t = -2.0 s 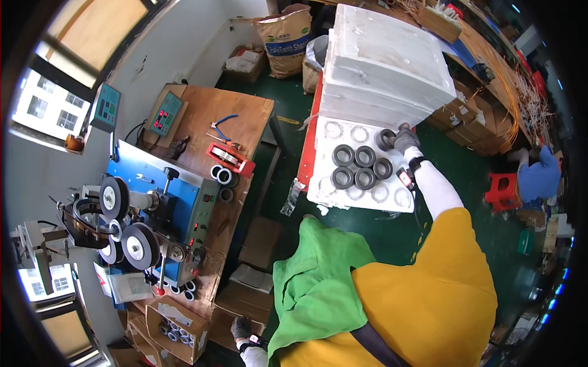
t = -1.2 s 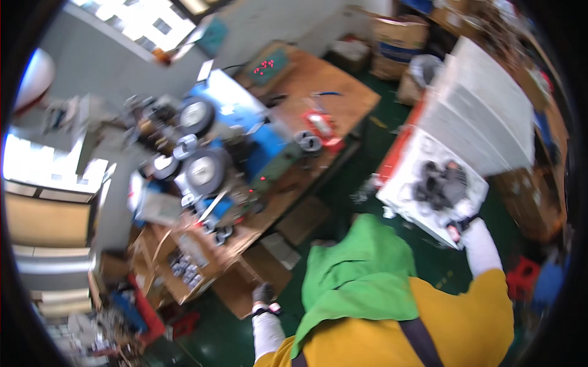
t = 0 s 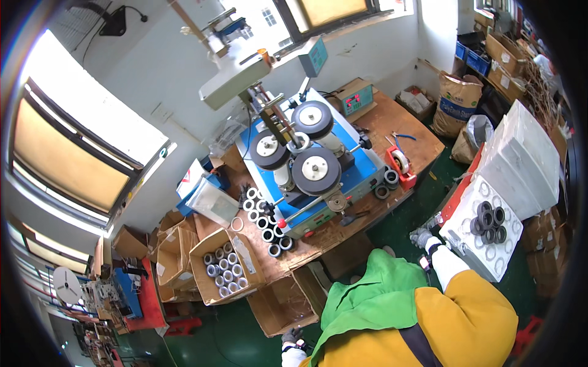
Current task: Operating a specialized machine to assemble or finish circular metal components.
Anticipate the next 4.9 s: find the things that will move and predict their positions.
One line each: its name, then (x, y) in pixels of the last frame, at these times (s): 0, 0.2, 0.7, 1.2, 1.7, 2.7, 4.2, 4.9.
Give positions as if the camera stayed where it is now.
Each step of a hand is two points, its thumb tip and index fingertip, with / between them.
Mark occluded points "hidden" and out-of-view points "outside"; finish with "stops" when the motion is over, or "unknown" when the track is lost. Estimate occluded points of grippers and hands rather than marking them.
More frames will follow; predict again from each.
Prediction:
left hand: (290, 327)/(293, 326) (292, 310)/(296, 310) (298, 297)/(301, 297) (299, 303)/(301, 303) (302, 306)/(305, 306) (303, 298)/(304, 299) (322, 295)/(321, 296) (302, 282)/(303, 282)
right hand: (410, 237)/(411, 239) (408, 232)/(410, 234) (417, 230)/(418, 234) (414, 229)/(415, 232) (410, 233)/(413, 236) (411, 235)/(414, 237) (416, 228)/(418, 228) (415, 241)/(415, 242)

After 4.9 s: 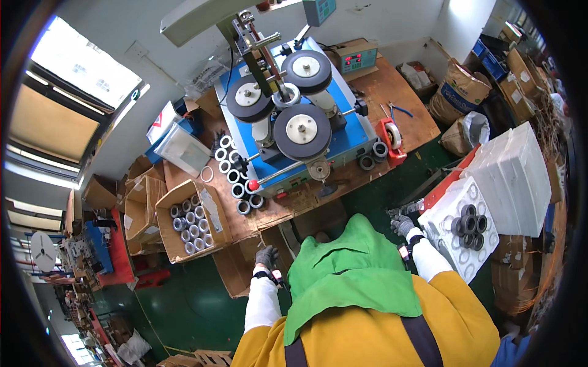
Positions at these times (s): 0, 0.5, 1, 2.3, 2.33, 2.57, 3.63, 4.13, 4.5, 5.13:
metal lever with red knob: (277, 173) (277, 173) (277, 173) (277, 173) (277, 173) (277, 173) (277, 173) (277, 173) (277, 173) (288, 191)
black roller wheel with white hub: (301, 130) (301, 130) (301, 130) (301, 130) (301, 130) (301, 130) (301, 130) (301, 130) (301, 130) (300, 144)
left hand: (270, 245)/(270, 245) (280, 212)/(284, 209) (289, 200)/(296, 198) (277, 194)/(288, 192) (276, 195)/(287, 193) (276, 192)/(286, 190) (276, 194)/(287, 193) (272, 195)/(285, 192) (254, 197)/(243, 190) (287, 205)/(282, 210)
right hand: (391, 222)/(391, 223) (399, 237)/(400, 238) (437, 228)/(439, 225) (436, 221)/(436, 223) (436, 221)/(435, 223) (436, 221)/(434, 223) (435, 220)/(434, 222) (414, 177)/(414, 178) (355, 135)/(355, 137) (304, 102)/(299, 103)

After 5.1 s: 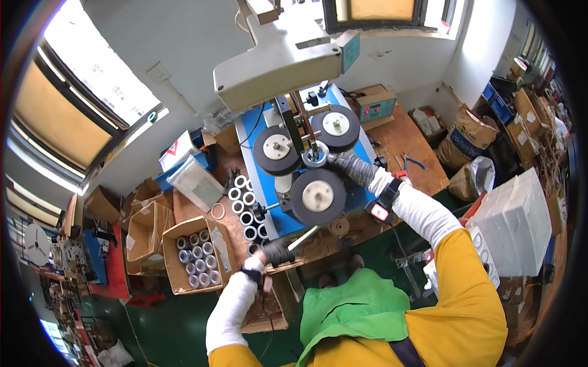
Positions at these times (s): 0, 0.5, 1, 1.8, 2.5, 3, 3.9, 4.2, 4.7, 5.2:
black ring core: (471, 269) (471, 269) (471, 269) (471, 269) (471, 269) (471, 269) (471, 266) (431, 241) (328, 192) (310, 160)
silvery tape-wrapped ring: (314, 154) (307, 155) (306, 161) (345, 207) (288, 290) (238, 273) (248, 268) stops
metal lever with red knob: (301, 239) (315, 265) stops
black roller wheel with white hub: (318, 196) (297, 223) stops
left hand: (299, 253)/(293, 256) (304, 162)/(307, 164) (306, 157)/(308, 157) (349, 213)/(341, 204) (291, 288)/(290, 282) (238, 270)/(234, 272) (251, 291)/(250, 289) (248, 305)/(247, 303) (233, 332)/(234, 330) (244, 221)/(253, 211)
right hand: (327, 157)/(321, 157) (319, 157)/(318, 168) (301, 146)/(305, 141) (321, 176)/(322, 183) (395, 263)/(394, 268) (402, 289)/(399, 295) (461, 276)/(475, 260) (425, 252)/(434, 228) (337, 201)/(326, 177) (314, 172)/(311, 139)

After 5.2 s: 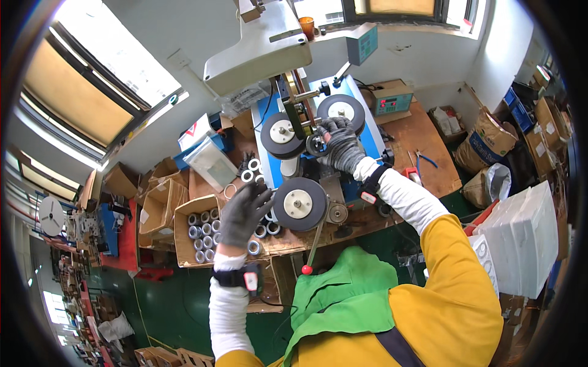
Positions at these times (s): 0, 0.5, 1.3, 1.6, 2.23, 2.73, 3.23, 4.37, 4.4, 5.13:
metal lever with red knob: (314, 247) (314, 247) (314, 247) (314, 247) (295, 212) (301, 209) (295, 211) stops
black roller wheel with white hub: (299, 204) (299, 204) (299, 204) (299, 204) (329, 177) stops
left hand: (248, 195)/(258, 187) (314, 142)/(326, 148) (310, 178)/(321, 172) (291, 251)/(295, 254) (285, 204)/(285, 212) (280, 202)/(282, 197) (266, 211)/(265, 202) (306, 207)/(309, 198) (315, 208)/(319, 200) (313, 164)/(311, 160)
right hand: (322, 158)/(321, 126) (323, 158)/(319, 126) (336, 145)/(325, 132) (334, 145)/(322, 133) (336, 145)/(324, 131) (406, 147)/(405, 132) (380, 81)/(375, 71) (335, 202)/(338, 198) (337, 210)/(338, 208) (353, 197)/(353, 194)

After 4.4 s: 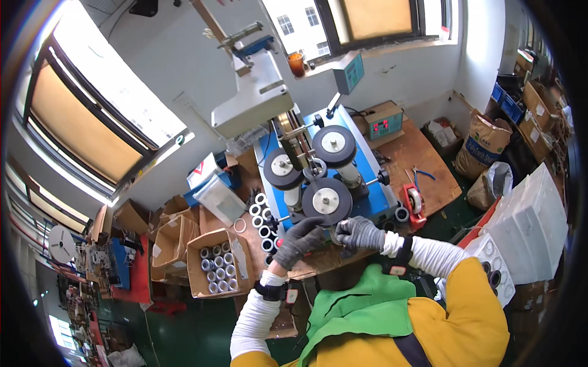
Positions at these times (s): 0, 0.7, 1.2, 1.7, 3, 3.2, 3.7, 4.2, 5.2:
left hand: (318, 231)/(321, 224) (313, 192)/(311, 188) (313, 189)/(312, 186) (309, 181)/(307, 178) (391, 245)/(391, 236) (376, 275)/(377, 272) (266, 333)/(266, 330) (269, 339)/(274, 336) (276, 327)/(280, 327)
right hand: (339, 232)/(340, 229) (353, 218)/(353, 216) (355, 209)/(354, 209) (322, 164)/(313, 160) (317, 157)/(315, 150) (327, 156)/(324, 149) (319, 160)/(315, 152) stops

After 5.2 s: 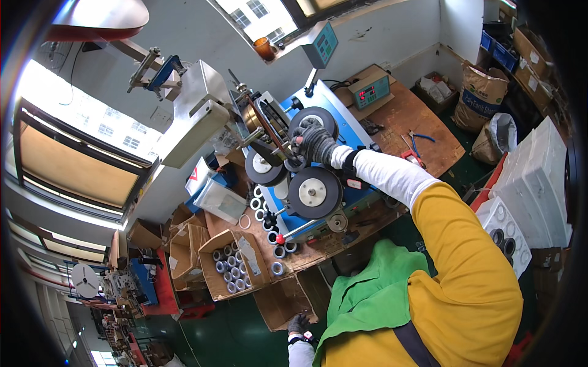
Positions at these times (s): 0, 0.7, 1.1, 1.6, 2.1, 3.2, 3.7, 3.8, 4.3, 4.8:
silvery tape-wrapped ring: (277, 269) (277, 269) (277, 269) (277, 269) (277, 269) (292, 278) (336, 342) (338, 346) (304, 343) (254, 351)
left hand: (298, 314)/(302, 313) (300, 313)/(302, 311) (299, 310)/(303, 309) (301, 309)/(303, 307) (298, 304)/(300, 303) (288, 277)/(292, 270) (341, 335)/(334, 317) (344, 337)/(338, 320) (309, 335)/(302, 313) (258, 346)/(257, 330)
right hand: (300, 149)/(295, 141) (300, 149)/(296, 141) (300, 151)/(296, 142) (301, 149)/(298, 140) (329, 130)/(328, 126) (395, 264)/(396, 262) (352, 346)/(347, 338) (361, 349)/(355, 345) (318, 363)/(315, 361) (265, 330)/(265, 329)

